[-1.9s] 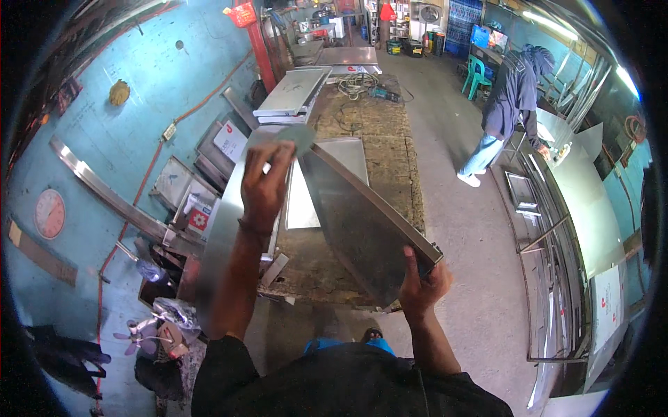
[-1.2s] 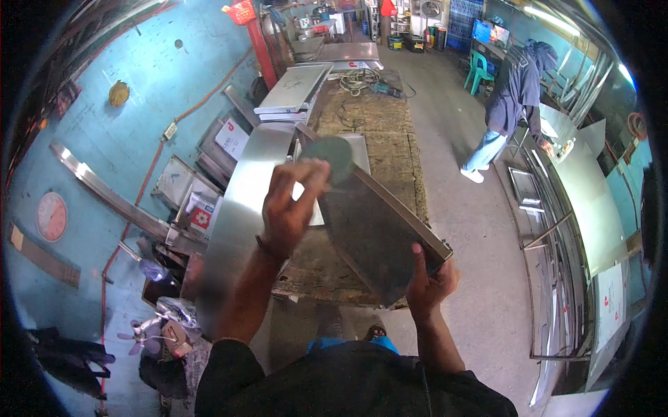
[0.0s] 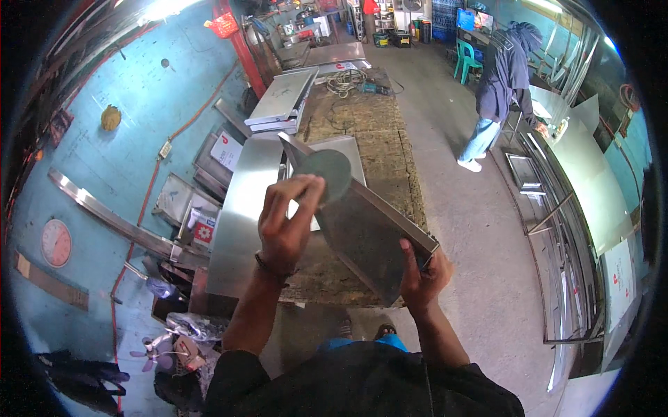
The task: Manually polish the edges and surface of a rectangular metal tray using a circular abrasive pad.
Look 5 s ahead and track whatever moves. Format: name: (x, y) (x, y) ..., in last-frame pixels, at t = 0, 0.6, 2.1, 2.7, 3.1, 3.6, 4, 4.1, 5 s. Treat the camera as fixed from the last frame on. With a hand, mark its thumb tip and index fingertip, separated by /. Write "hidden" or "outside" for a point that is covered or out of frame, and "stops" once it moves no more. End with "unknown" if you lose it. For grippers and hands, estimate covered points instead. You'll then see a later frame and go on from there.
rectangular metal tray: (363, 225) (362, 225) (352, 193) (352, 197) (349, 198) (348, 200) (346, 200) (343, 198) (355, 203)
round green abrasive pad: (324, 176) (308, 166) (368, 235) (376, 277) (384, 276) (353, 270) (351, 269) (357, 270) (348, 259)
left hand: (321, 205)/(328, 185) (305, 186)/(309, 175) (361, 253)/(364, 238) (391, 218)/(403, 237) (399, 211)/(413, 225) (371, 205)/(406, 218) (366, 205)/(398, 214) (369, 206)/(391, 205) (366, 237)/(363, 216)
right hand: (401, 242)/(413, 254) (410, 241)/(415, 238) (425, 236)/(435, 225) (431, 232)/(444, 218) (429, 229)/(435, 220) (427, 230)/(435, 227) (425, 230)/(436, 230) (425, 230)/(437, 231) (418, 236)/(431, 233)

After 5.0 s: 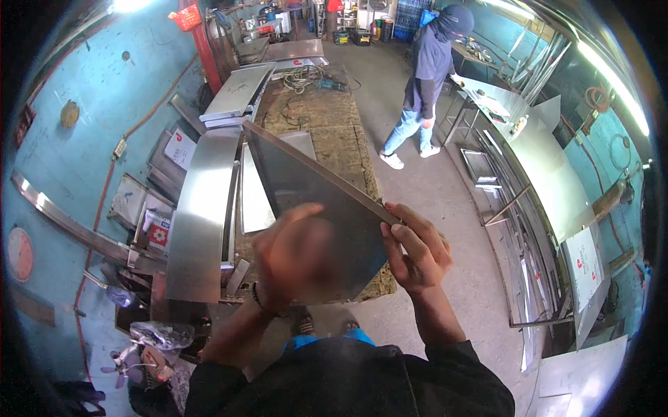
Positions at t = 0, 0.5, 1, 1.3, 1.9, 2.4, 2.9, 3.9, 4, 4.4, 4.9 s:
rectangular metal tray: (316, 196) (324, 216) (313, 197) (313, 193) (312, 187) (307, 190) (319, 209) (331, 215) (332, 216) (322, 211) (332, 214)
round green abrasive pad: (311, 253) (284, 279) (338, 240) (348, 233) (344, 216) (338, 221) (325, 212) (290, 173) (292, 174) (252, 139) (269, 153)
left hand: (328, 230)/(324, 209) (273, 254)/(286, 261) (337, 255)/(352, 230) (334, 250)/(364, 219) (347, 241)/(367, 216) (331, 237)/(350, 210) (323, 229)/(342, 204) (277, 185)/(294, 157) (281, 187)/(297, 160) (248, 153)/(261, 130) (259, 166)/(271, 142)
right hand: (381, 228)/(395, 224) (384, 231)/(389, 222) (378, 228)/(400, 216) (376, 227)/(390, 213) (374, 239)/(379, 217) (371, 241)/(375, 221) (376, 232)/(376, 231) (393, 232)/(391, 225) (395, 232)/(394, 225) (400, 231)/(400, 224) (391, 234)/(390, 228)

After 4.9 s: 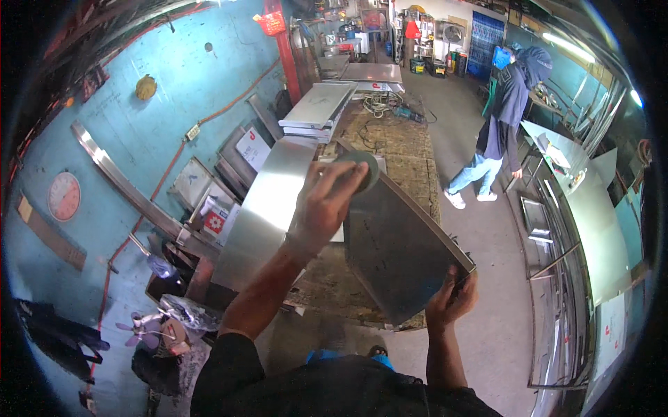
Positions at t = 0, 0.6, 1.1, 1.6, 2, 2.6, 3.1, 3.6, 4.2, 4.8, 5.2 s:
rectangular metal tray: (402, 240) (389, 241) (395, 240) (397, 244) (401, 243) (404, 243) (403, 255) (386, 212) (408, 251) (385, 215) (386, 213)
round green abrasive pad: (356, 172) (345, 175) (362, 189) (387, 223) (399, 237) (390, 209) (402, 229) (420, 262) (399, 228) (420, 269) (417, 256)
left hand: (344, 182)/(360, 162) (338, 194)/(358, 172) (349, 204)/(368, 183) (372, 228)/(394, 212) (379, 234)/(401, 219) (379, 229)/(402, 207) (387, 244)/(411, 221) (397, 268)/(428, 245) (385, 249)/(414, 224) (399, 264)/(426, 251) (393, 264)/(426, 246)
right hand: (451, 268)/(451, 262) (435, 273)/(437, 271) (437, 268)/(438, 268) (436, 271)/(442, 258) (438, 267)/(442, 262) (436, 265)/(441, 261) (430, 270)/(437, 271) (433, 268)/(439, 268) stops

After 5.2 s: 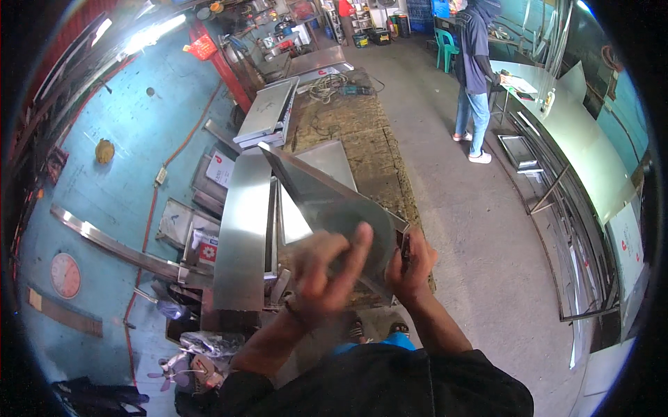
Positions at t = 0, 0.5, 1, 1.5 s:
rectangular metal tray: (322, 200) (323, 205) (320, 200) (353, 229)
round green abrasive pad: (355, 236) (361, 244) (353, 229) (326, 202)
left hand: (336, 249)/(358, 223) (339, 250)/(358, 228) (340, 243)/(356, 218) (321, 227)/(331, 198)

